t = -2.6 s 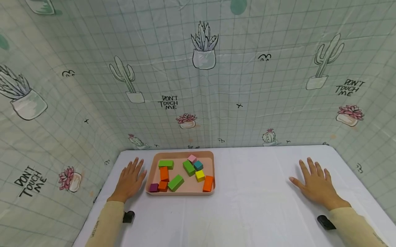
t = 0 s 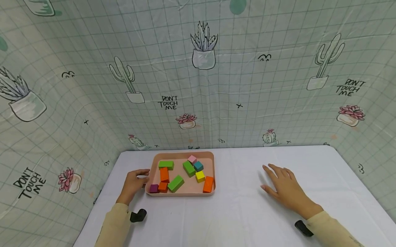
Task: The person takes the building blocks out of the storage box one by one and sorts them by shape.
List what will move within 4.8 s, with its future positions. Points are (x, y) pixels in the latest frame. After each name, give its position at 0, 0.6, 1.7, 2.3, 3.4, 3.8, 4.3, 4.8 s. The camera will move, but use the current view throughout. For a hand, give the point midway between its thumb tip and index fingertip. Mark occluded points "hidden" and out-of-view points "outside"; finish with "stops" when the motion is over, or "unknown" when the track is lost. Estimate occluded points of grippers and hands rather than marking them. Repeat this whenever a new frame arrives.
right hand: (262, 175) (254, 176) (236, 181) (228, 182) (216, 181) (211, 179) (208, 178) (206, 179)

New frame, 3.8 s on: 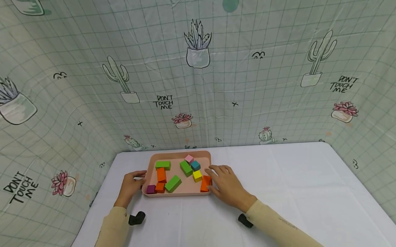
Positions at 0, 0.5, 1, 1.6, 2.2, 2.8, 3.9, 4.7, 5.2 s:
orange rectangular block: (205, 183) (205, 183) (205, 183) (205, 183) (205, 183) (205, 182) (218, 173) (239, 168) (238, 163)
right hand: (208, 178) (205, 177) (203, 179) (204, 182) (204, 182) (202, 181) (218, 172) (239, 166) (237, 162)

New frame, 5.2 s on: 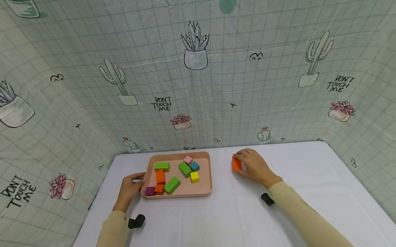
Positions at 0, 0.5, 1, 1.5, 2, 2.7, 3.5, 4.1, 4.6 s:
right hand: (236, 162) (232, 160) (231, 160) (230, 160) (229, 159) (211, 167) (200, 174) (198, 175) (198, 177)

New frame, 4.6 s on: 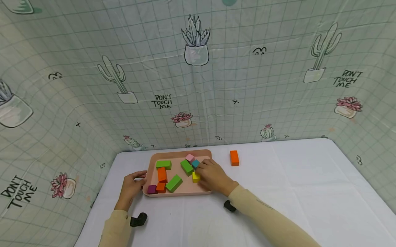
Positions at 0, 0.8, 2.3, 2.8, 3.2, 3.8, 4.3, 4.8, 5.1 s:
yellow cube: (196, 177) (203, 173) (239, 177) (239, 181) (239, 181) stops
right hand: (200, 175) (206, 171) (241, 176) (241, 180) (241, 181) (240, 181) (235, 177) (227, 171) (221, 169)

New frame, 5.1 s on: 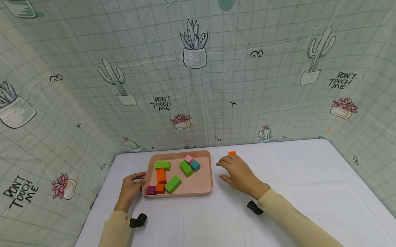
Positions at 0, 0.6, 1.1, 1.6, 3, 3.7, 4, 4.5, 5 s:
teal cube: (195, 166) (195, 166) (195, 166) (195, 166) (197, 170) (207, 165) (220, 163) (245, 168) (251, 177)
right hand: (220, 170) (207, 168) (201, 168) (198, 167) (198, 168) (208, 166) (222, 163) (245, 168) (253, 177)

